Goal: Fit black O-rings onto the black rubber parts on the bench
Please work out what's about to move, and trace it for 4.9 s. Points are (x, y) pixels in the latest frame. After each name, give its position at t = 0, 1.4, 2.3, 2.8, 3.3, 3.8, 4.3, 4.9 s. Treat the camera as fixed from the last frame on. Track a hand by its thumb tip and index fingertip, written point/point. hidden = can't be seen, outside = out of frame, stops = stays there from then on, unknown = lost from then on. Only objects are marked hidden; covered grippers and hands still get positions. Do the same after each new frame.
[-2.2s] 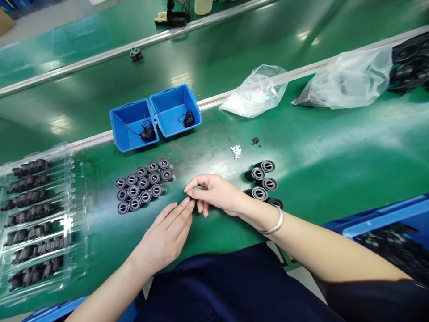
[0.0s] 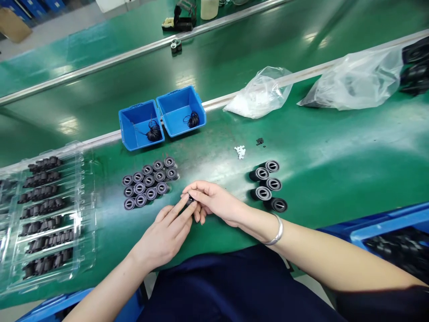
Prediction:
black cylindrical rubber part: (190, 200) (173, 184) stops
bunch of black O-rings: hidden (175, 222) (175, 222) (175, 222) (168, 220) (167, 227) (166, 226) (178, 227)
thin black O-ring: hidden hidden hidden hidden (188, 184) (180, 116) (180, 125) (180, 125)
left hand: (183, 228)/(194, 217) (174, 219)/(183, 216) (171, 220)/(183, 212) (171, 221)/(182, 212) (167, 219)/(174, 216) (163, 225)/(173, 217) (162, 224)/(172, 217) (174, 225)/(184, 220)
right hand: (187, 191)/(184, 195) (186, 217)/(188, 221) (178, 231)/(184, 232) (180, 227)/(185, 227) (185, 190)/(192, 194) (181, 112)/(180, 115) (176, 115)/(182, 115) (249, 198)/(251, 170)

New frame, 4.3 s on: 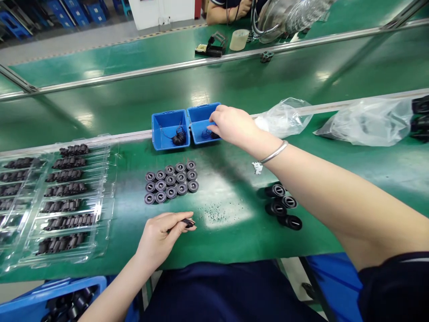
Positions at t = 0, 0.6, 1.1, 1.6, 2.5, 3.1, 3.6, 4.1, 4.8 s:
black cylindrical rubber part: (292, 222) hidden hidden hidden (183, 224) (183, 222) (184, 223) (186, 222) (188, 218)
black cylindrical rubber part: (278, 208) (280, 209) (256, 200) (233, 193) stops
black cylindrical rubber part: hidden (291, 184) (262, 183) (238, 183) stops
bunch of black O-rings: (188, 223) (197, 227) (189, 229) (180, 225) (165, 233) hidden hidden hidden hidden
left hand: (183, 220)/(194, 215) (193, 224)/(204, 221) (184, 225)/(195, 220) (176, 225)/(185, 218) (159, 233)/(168, 224) (175, 255)/(186, 240) (176, 251)/(187, 240) (177, 252)/(188, 242) (180, 252)/(188, 241)
right hand: (207, 124)/(211, 125) (268, 210)/(274, 184) (223, 204)/(213, 190) (199, 222)/(190, 211) (185, 221)/(191, 227) (183, 219)/(189, 223) (175, 219)/(181, 217) (187, 220)/(179, 213) (187, 204)/(180, 212)

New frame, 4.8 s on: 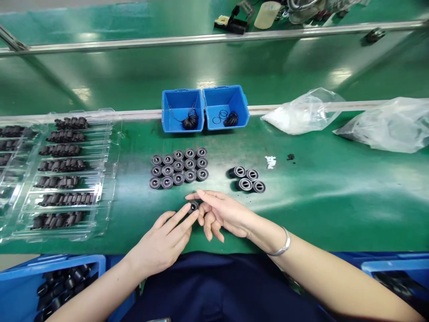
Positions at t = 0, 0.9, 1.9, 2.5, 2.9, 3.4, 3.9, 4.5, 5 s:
black cylindrical rubber part: (194, 206) (160, 200) (154, 195) stops
black cylindrical rubber part: (245, 184) (245, 184) (245, 184) (187, 207) stops
bunch of black O-rings: hidden hidden (185, 222) (174, 224) hidden hidden hidden hidden hidden
left hand: (184, 238)/(192, 229) (157, 227)/(165, 218) (181, 221)/(189, 215) (168, 223)/(178, 217) (178, 237)/(189, 226) (177, 236)/(188, 226) (179, 235)/(190, 227) stops
right hand: (195, 192)/(186, 200) (204, 209)/(197, 202) (189, 225)/(195, 229) (188, 204)/(196, 211) (189, 204)/(196, 211) (184, 202)/(187, 203) (194, 202)/(188, 199) (188, 198)/(182, 202) (189, 202)/(184, 201)

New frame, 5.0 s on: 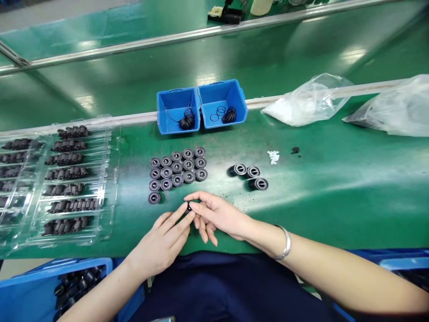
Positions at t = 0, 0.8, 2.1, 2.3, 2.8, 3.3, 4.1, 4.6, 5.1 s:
black cylindrical rubber part: (190, 207) (189, 206) (166, 197) stops
black cylindrical rubber part: (239, 169) (239, 169) (239, 169) (239, 169) (200, 203) (200, 201) (202, 201) (204, 205) (202, 202)
bunch of black O-rings: hidden hidden (192, 230) (182, 229) hidden hidden hidden hidden hidden
left hand: (182, 239)/(191, 229) (183, 235)/(194, 225) (189, 229)/(200, 219) (179, 226)/(189, 216) (191, 233)/(200, 222) (190, 232)/(200, 220) (192, 232)/(201, 221) (195, 236)/(202, 228) (194, 236)/(204, 224)
right hand: (188, 203)/(184, 202) (190, 199)/(185, 201) (200, 224)/(206, 231) (203, 203)/(210, 211) (202, 198)/(208, 204) (202, 198)/(208, 202) (201, 194)/(197, 196) (205, 200)/(194, 199) (200, 197)/(194, 198)

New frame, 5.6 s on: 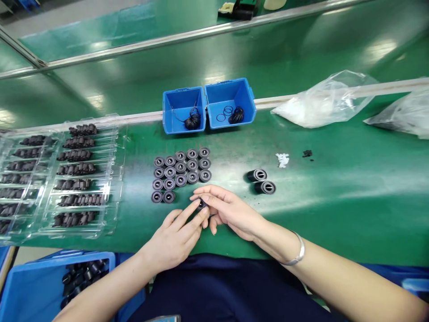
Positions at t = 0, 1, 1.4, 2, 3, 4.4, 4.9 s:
black cylindrical rubber part: (169, 197) (180, 209) (184, 214) (183, 213) (182, 210) (167, 196) (167, 196)
black cylindrical rubber part: (202, 205) (188, 192) stops
black cylindrical rubber part: (267, 187) (267, 187) (267, 187) (267, 187) (267, 187) (237, 198) (220, 206)
bunch of black O-rings: hidden hidden hidden hidden hidden (172, 236) (208, 233)
left hand: (196, 234)/(204, 224) (172, 241)/(183, 230) (172, 247)/(185, 236) (172, 243)/(185, 235) (174, 246)/(186, 232) (166, 230)/(178, 221) (204, 229)/(217, 222)
right hand: (200, 196)/(195, 195) (188, 219)/(183, 205) (183, 208)/(177, 206) (182, 208)/(176, 205) (183, 209)/(176, 205) (238, 203)/(234, 192) (220, 229)/(223, 234)

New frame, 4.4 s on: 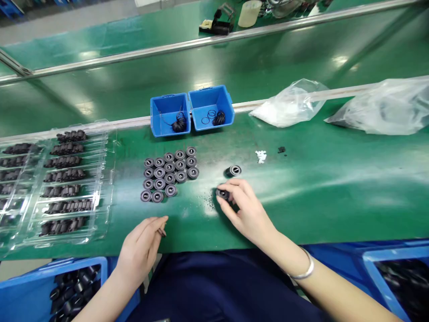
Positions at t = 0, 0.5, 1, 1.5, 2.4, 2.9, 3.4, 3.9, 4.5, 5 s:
black cylindrical rubber part: (222, 193) (204, 200) (206, 201) (204, 200) (205, 200) (203, 200) stops
bunch of black O-rings: (162, 233) (195, 226) hidden hidden hidden hidden hidden hidden hidden hidden
left hand: (157, 228)/(168, 219) (192, 223)/(204, 215) (189, 226)/(201, 217) (192, 230)/(203, 216) (194, 230)/(204, 222) (194, 229)/(204, 220) (194, 228)/(206, 219) (193, 228)/(205, 220) (190, 227)/(202, 218) (191, 232)/(202, 220)
right hand: (222, 198)/(218, 188) (205, 220)/(209, 225) (206, 194)/(213, 201) (200, 194)/(201, 196) (208, 195)/(196, 192) (204, 192)/(193, 192) (203, 193)/(195, 193) (203, 191)/(198, 192) stops

